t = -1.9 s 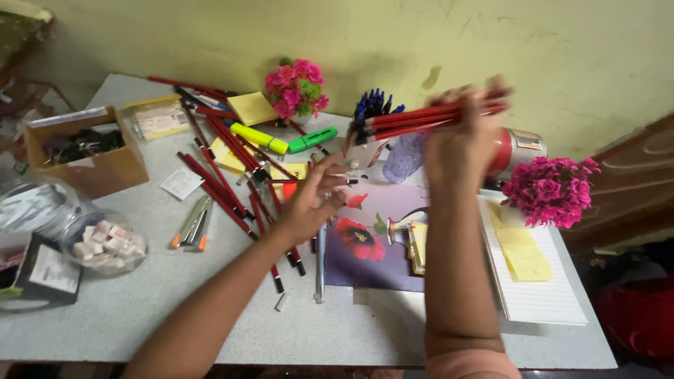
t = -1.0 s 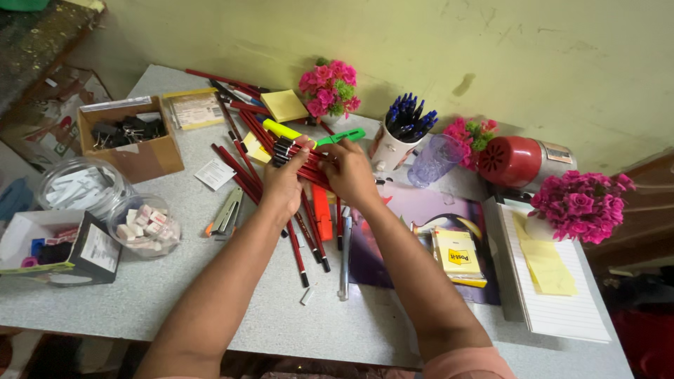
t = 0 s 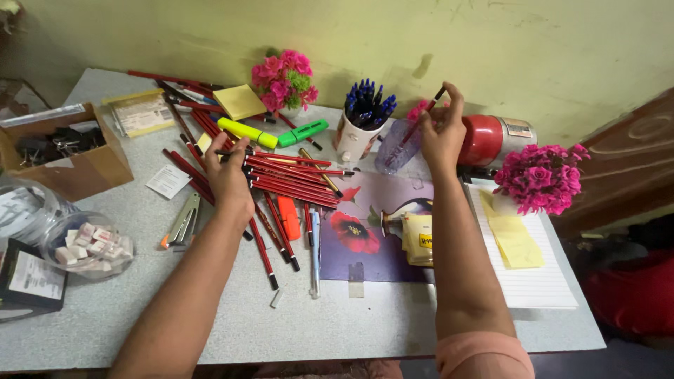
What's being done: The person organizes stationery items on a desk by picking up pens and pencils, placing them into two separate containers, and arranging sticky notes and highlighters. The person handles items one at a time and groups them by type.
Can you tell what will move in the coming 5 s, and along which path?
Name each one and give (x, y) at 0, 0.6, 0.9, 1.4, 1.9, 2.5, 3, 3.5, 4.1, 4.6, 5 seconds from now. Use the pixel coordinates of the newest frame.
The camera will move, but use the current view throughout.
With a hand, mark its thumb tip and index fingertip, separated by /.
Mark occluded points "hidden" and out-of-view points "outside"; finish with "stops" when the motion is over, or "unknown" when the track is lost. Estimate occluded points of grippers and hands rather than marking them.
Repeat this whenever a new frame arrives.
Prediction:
bunch of red pencils: (292, 178) (280, 179) (261, 173) (283, 178) (290, 179) (261, 171) (258, 169) (278, 175) (317, 178) stops
red pencil: hidden hidden hidden (403, 113) (427, 128) hidden hidden hidden hidden hidden hidden
red pencil: hidden hidden hidden hidden hidden hidden hidden hidden (362, 147) (434, 117) hidden
left hand: (241, 147)/(225, 136) (234, 144)/(230, 133) (224, 143)/(232, 129) (249, 158)/(247, 141) (237, 156)/(240, 139) (224, 165)/(225, 132) (223, 172)/(249, 163) (250, 141)/(254, 116) (301, 163)/(297, 129) (278, 153)/(277, 127) (269, 151)/(273, 126)
right hand: (425, 115)/(447, 86) (309, 161)/(298, 139) (276, 158)/(265, 145) (420, 98)/(465, 71) (435, 118)/(453, 93) (265, 204)/(252, 160) (288, 160)/(284, 141) (273, 176)/(274, 137) (375, 131)/(415, 99) (429, 123)/(465, 86) (442, 122)/(470, 99)

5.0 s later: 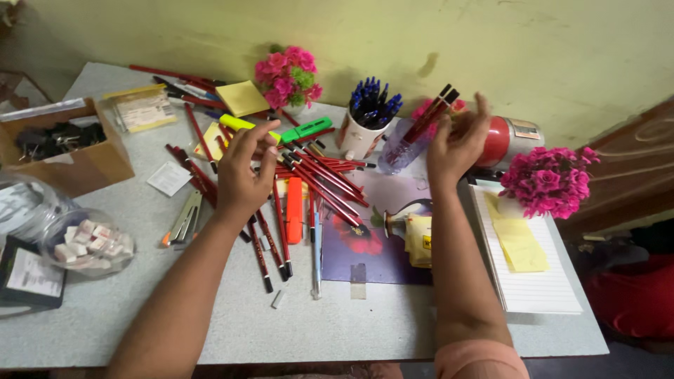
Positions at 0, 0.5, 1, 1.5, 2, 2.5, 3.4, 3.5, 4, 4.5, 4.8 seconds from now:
bunch of red pencils: (325, 181) (325, 181) (325, 181) (325, 181) (325, 181) (325, 181) (357, 182) (358, 182) (349, 177) (329, 169) (329, 169)
red pencil: hidden hidden (338, 169) (478, 108) (434, 123) (433, 108) stops
left hand: (271, 149)/(275, 123) (269, 149)/(260, 119) (271, 145)/(273, 141) (284, 160)/(289, 152) (282, 160)/(288, 151) (286, 165)/(296, 153) (292, 173)/(297, 167) (294, 175)/(298, 169) (294, 181)/(296, 171) (372, 37)/(376, 35) (435, 41)/(444, 40)
right hand: (447, 121)/(477, 99) (307, 187)/(314, 178) (355, 153)/(359, 125) (489, 105)/(557, 85) (427, 119)/(473, 94) (418, 117)/(430, 98) (420, 134)/(447, 107) (419, 134)/(446, 107) (388, 148)/(425, 118) stops

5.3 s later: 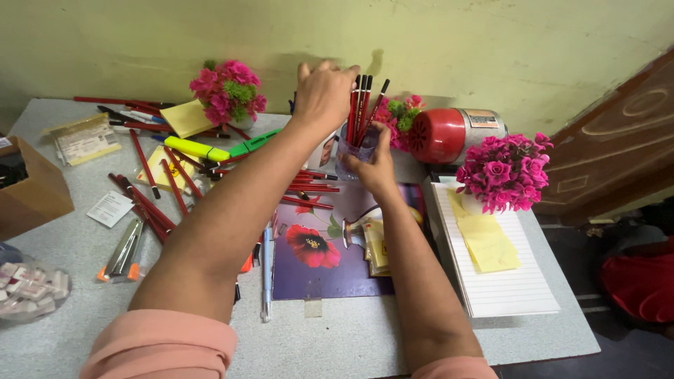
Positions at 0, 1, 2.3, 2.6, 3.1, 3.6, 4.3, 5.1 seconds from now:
translucent purple cup: (356, 152) (332, 158) (332, 158) (332, 158) (332, 158) (332, 158) (332, 158) (345, 156)
red pencil: hidden (321, 195) (376, 120) hidden hidden hidden hidden hidden
left hand: (346, 87)/(356, 67) (217, 186)/(227, 181) (218, 188)/(226, 181) (206, 187)/(222, 178) (204, 184)/(219, 176) (227, 192)/(237, 180) (221, 193)/(227, 162) (225, 190)/(231, 164)
right hand: (342, 157)/(370, 125) (283, 208)/(271, 189) (377, 123)/(411, 84) (338, 138)/(338, 112) (284, 202)/(275, 186) (282, 197)/(272, 182) (384, 98)/(411, 60) (351, 135)/(372, 111)

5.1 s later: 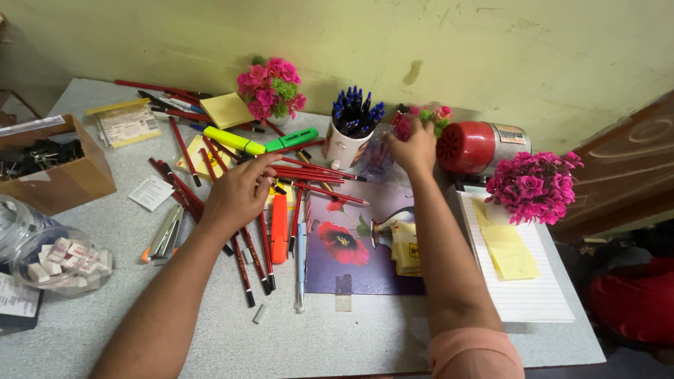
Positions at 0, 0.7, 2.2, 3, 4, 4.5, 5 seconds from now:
left hand: (269, 179)/(278, 154) (273, 181)/(283, 157) (258, 177)/(270, 159) (261, 177)/(274, 158) (240, 175)/(254, 156) (246, 179)/(252, 154) (240, 167)/(242, 138)
right hand: (384, 136)/(407, 114) (378, 142)/(403, 125) (312, 192)/(306, 180) (417, 127)/(440, 99) (288, 180)/(285, 169) (282, 176)/(278, 167) (422, 119)/(466, 95)

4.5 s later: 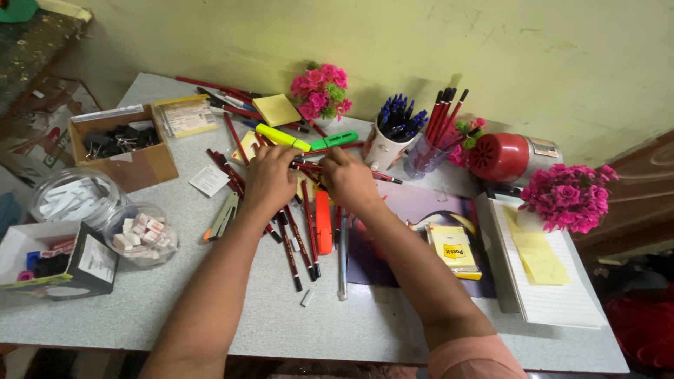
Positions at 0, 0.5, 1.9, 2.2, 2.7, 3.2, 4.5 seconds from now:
red pencil: hidden (469, 128) (464, 142) (464, 142) hidden hidden hidden
red pencil: hidden hidden hidden hidden hidden (503, 133) (461, 127)
left hand: (291, 173)/(299, 151) (289, 161)/(295, 134) (298, 164)/(305, 142) (294, 161)/(300, 142) (288, 154)/(291, 129) (295, 158)/(295, 131) (290, 159)/(292, 132)
right hand: (325, 173)/(322, 164) (471, 128)/(519, 108) (381, 167)/(373, 156) (338, 182)/(335, 171) (343, 176)/(342, 168) (487, 140)/(564, 127) (490, 125)/(462, 109)

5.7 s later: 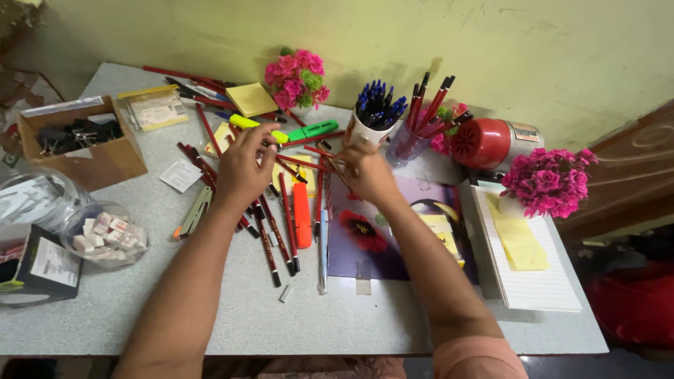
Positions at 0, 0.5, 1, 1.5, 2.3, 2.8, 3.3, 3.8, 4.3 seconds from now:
red pencil: hidden (311, 145) (345, 140) (511, 81) (445, 107) hidden hidden hidden hidden
red pencil: hidden hidden (318, 166) (311, 162) (299, 156) (304, 162) (292, 158) (388, 125) (462, 97)
left hand: (273, 147)/(277, 123) (289, 155)/(290, 139) (295, 148)/(300, 143) (351, 172)/(350, 154) (332, 168)/(329, 150) (272, 158)/(275, 139) (259, 154)/(261, 139) (258, 153)/(259, 140) (271, 160)/(272, 148)
right hand: (348, 166)/(339, 155) (330, 159)/(325, 147) (392, 137)/(395, 124) (566, 67)/(589, 69) (472, 76)/(471, 81) (350, 149)/(344, 145) (303, 167)/(302, 159) (377, 120)/(400, 83) (482, 82)/(508, 69)

